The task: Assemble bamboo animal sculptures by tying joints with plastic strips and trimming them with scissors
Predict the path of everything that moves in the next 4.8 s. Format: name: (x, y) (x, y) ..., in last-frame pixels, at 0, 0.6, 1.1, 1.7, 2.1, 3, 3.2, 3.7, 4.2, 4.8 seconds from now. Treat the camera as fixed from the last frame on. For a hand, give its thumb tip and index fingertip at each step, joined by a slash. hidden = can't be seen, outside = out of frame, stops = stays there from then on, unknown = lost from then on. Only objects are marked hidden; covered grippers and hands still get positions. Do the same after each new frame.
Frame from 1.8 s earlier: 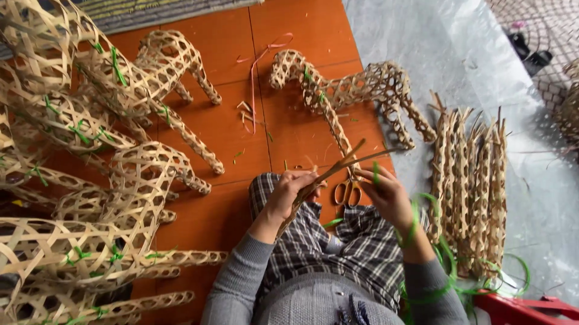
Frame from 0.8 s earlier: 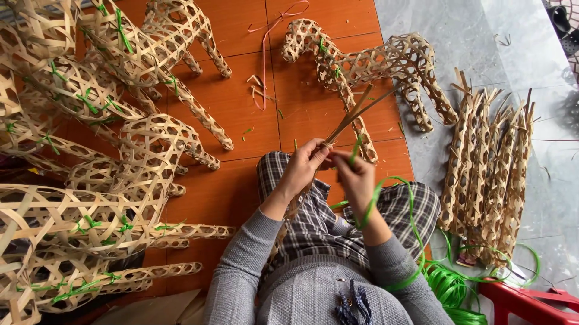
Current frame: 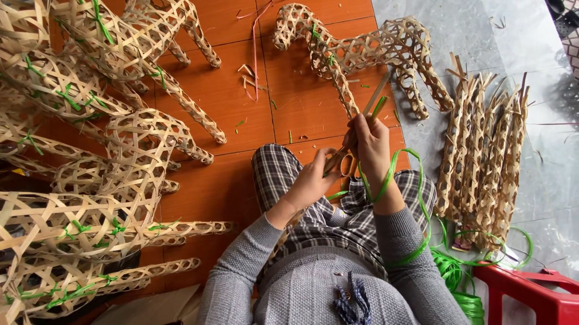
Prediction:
woven bamboo leg tube: (324, 179) (301, 178) (309, 175) (308, 178) (324, 194) (328, 194) (328, 195) (327, 191) (321, 194) (316, 197)
green plastic strip: (389, 179) (393, 188) (377, 191) (374, 202) (343, 192) (356, 200) (352, 199) (411, 217) (410, 225) (347, 200)
left hand: (343, 174)/(339, 153) (318, 158)/(319, 156) (321, 163)/(323, 145) (324, 167)/(327, 162) (332, 182)/(341, 184) (343, 186)/(344, 170) (347, 181)/(347, 170) (330, 181)/(334, 177) (330, 177)/(325, 176) (328, 173)/(328, 170)
right hand: (358, 114)/(347, 125) (352, 137)/(345, 150) (328, 159)/(324, 152) (328, 167)/(325, 167) (336, 175)/(332, 173) (340, 172)/(326, 164) (339, 174)/(325, 161) (331, 178)/(332, 173) (329, 187)/(328, 177) (332, 175)/(324, 169)

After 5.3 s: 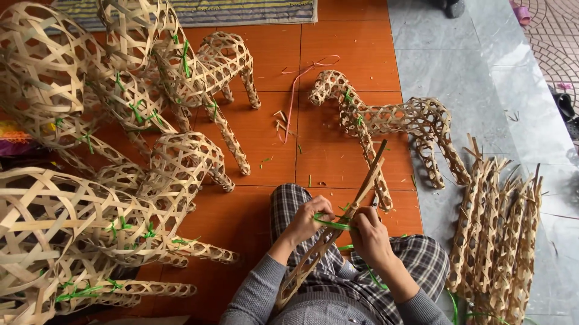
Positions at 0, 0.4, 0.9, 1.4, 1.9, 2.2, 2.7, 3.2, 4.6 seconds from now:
woven bamboo leg tube: (327, 237) (326, 238) (339, 234) (338, 240) (336, 237) (335, 240) (335, 241) (334, 236) (336, 235)
green plastic strip: (342, 227) (346, 203) (349, 213) (346, 223) (366, 223) (370, 222) (379, 214) (407, 242) (412, 255)
left hand: (336, 216)/(331, 218) (344, 222)/(335, 226) (345, 211)/(342, 221) (351, 220)/(348, 228) (353, 225)/(348, 226) (348, 229)/(351, 226) (348, 228)/(340, 230) (347, 221)/(349, 221) (341, 231)/(339, 225)
right hand: (351, 227)/(355, 226) (351, 217)/(358, 228) (351, 219)/(350, 221) (350, 229)/(352, 228) (351, 226)/(353, 229) (349, 228)/(356, 233) (359, 236)/(346, 208) (344, 228)/(344, 221) (344, 221)/(343, 228)

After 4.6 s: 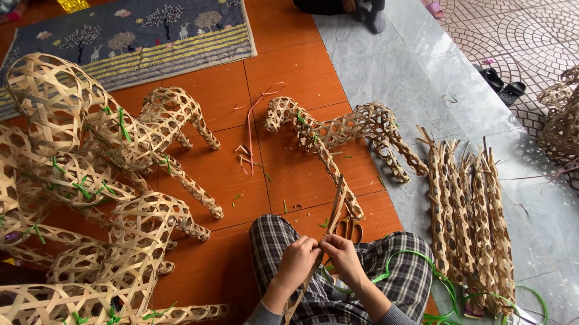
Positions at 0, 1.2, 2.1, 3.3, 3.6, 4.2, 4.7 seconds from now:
woven bamboo leg tube: (316, 257) (290, 259) (286, 264) (315, 223) (327, 222) (332, 230) (329, 222)
green plastic strip: (391, 257) (331, 239) (338, 241) (386, 193) (380, 219) (396, 229) (393, 224)
yellow-handled scissors: (348, 226) (348, 228) (354, 226) (385, 262) (364, 270) (361, 251) (357, 258)
left hand: (321, 252)/(318, 246) (303, 260)/(292, 257) (288, 261)/(288, 265) (323, 210)/(330, 195) (330, 216)/(343, 206) (338, 225)/(350, 216) (329, 220)/(337, 205)
right hand: (320, 241)/(321, 249) (347, 241)/(354, 234) (346, 235)/(357, 227) (393, 273)/(373, 254) (386, 293)/(347, 273) (383, 255)/(343, 256) (360, 261)/(341, 258)

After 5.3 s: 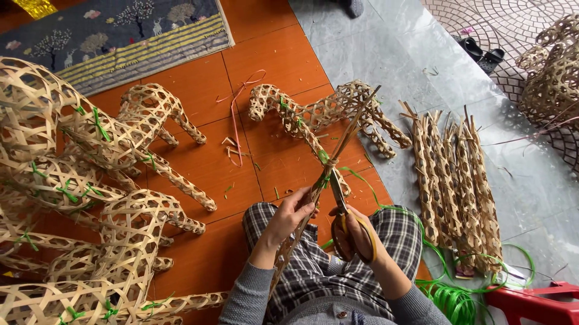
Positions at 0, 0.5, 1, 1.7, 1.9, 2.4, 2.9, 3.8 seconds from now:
woven bamboo leg tube: (310, 199) (299, 208) (302, 228) (296, 228) (290, 226) (294, 231) (284, 222) (263, 213)
green plastic strip: (366, 183) (346, 193) stops
yellow-handled scissors: (344, 212) (335, 229) (330, 229) (316, 223) (315, 225) (317, 223) (334, 212) (320, 210)
left hand: (313, 205)/(316, 184) (312, 200)/(319, 187) (314, 217)/(321, 224) (306, 211)/(309, 227) (298, 209)/(302, 220) (307, 213)/(310, 228) (296, 211)/(292, 196) (271, 200)/(268, 196)
right hand: (349, 213)/(329, 215) (348, 229)/(321, 238) (352, 218)/(319, 236) (339, 213)/(305, 232) (338, 217)/(303, 233) (339, 215)/(309, 234) (331, 219)/(326, 215) (318, 222)/(318, 217)

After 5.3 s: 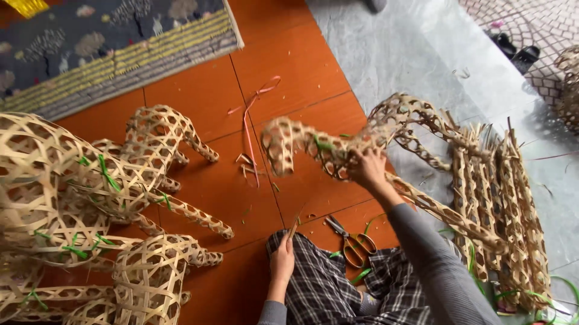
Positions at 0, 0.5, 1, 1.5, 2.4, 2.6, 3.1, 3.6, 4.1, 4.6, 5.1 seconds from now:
woven bamboo leg tube: (285, 248) (323, 239) (323, 295) (322, 302) (325, 274) (318, 279) (315, 276) (324, 265) (345, 245) (352, 250) (346, 247)
small woven bamboo horse: (369, 144) (421, 154) (452, 175) (408, 194) (398, 185) (394, 189) (386, 186) (390, 181) (376, 178) (370, 193) (366, 214)
left hand: (289, 239)/(291, 232) (342, 218)/(340, 194) (375, 245)/(376, 227) (388, 241)/(377, 236) (370, 228)/(378, 215) (368, 222)/(370, 213) (360, 219)/(363, 217) (358, 237)/(365, 216) (355, 233)/(354, 207) (365, 249)/(364, 221) (355, 251)/(353, 228)
right hand: (348, 170)/(350, 149) (437, 197)/(447, 169) (450, 221)/(466, 192) (425, 235)/(434, 193) (416, 225)/(422, 194) (411, 227)/(413, 197) (410, 222)/(409, 192) (419, 216)/(418, 188) (410, 207)/(410, 172) (406, 214)/(412, 179) (431, 206)/(447, 181)

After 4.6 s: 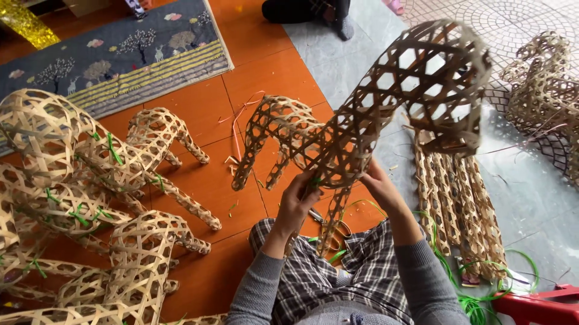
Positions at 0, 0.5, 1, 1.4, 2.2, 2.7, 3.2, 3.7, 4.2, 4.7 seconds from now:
woven bamboo leg tube: (308, 194) (306, 199) (312, 206) (314, 212) (314, 209) (313, 209) (309, 206) (312, 210) (313, 167) (324, 155)
small woven bamboo horse: (321, 152) (311, 156) (308, 167) (308, 171) (312, 167) (315, 167) (310, 166) (326, 171) (344, 131) (347, 117)
left hand: (317, 192)/(316, 171) (313, 201)/(312, 183) (321, 212)/(320, 195) (323, 215)/(323, 199) (325, 211)/(323, 194) (322, 211)/(320, 192) (318, 208)/(317, 192) (325, 214)/(327, 196) (328, 171)/(317, 145) (337, 155)/(331, 153)
right hand: (351, 169)/(355, 144) (359, 149)/(369, 130) (358, 147)/(354, 149) (366, 141)/(348, 148) (397, 133)/(383, 145) (398, 137)/(388, 140) (385, 167)/(370, 138) (368, 161)/(358, 161) (378, 143)/(379, 114) (364, 119)/(381, 93)

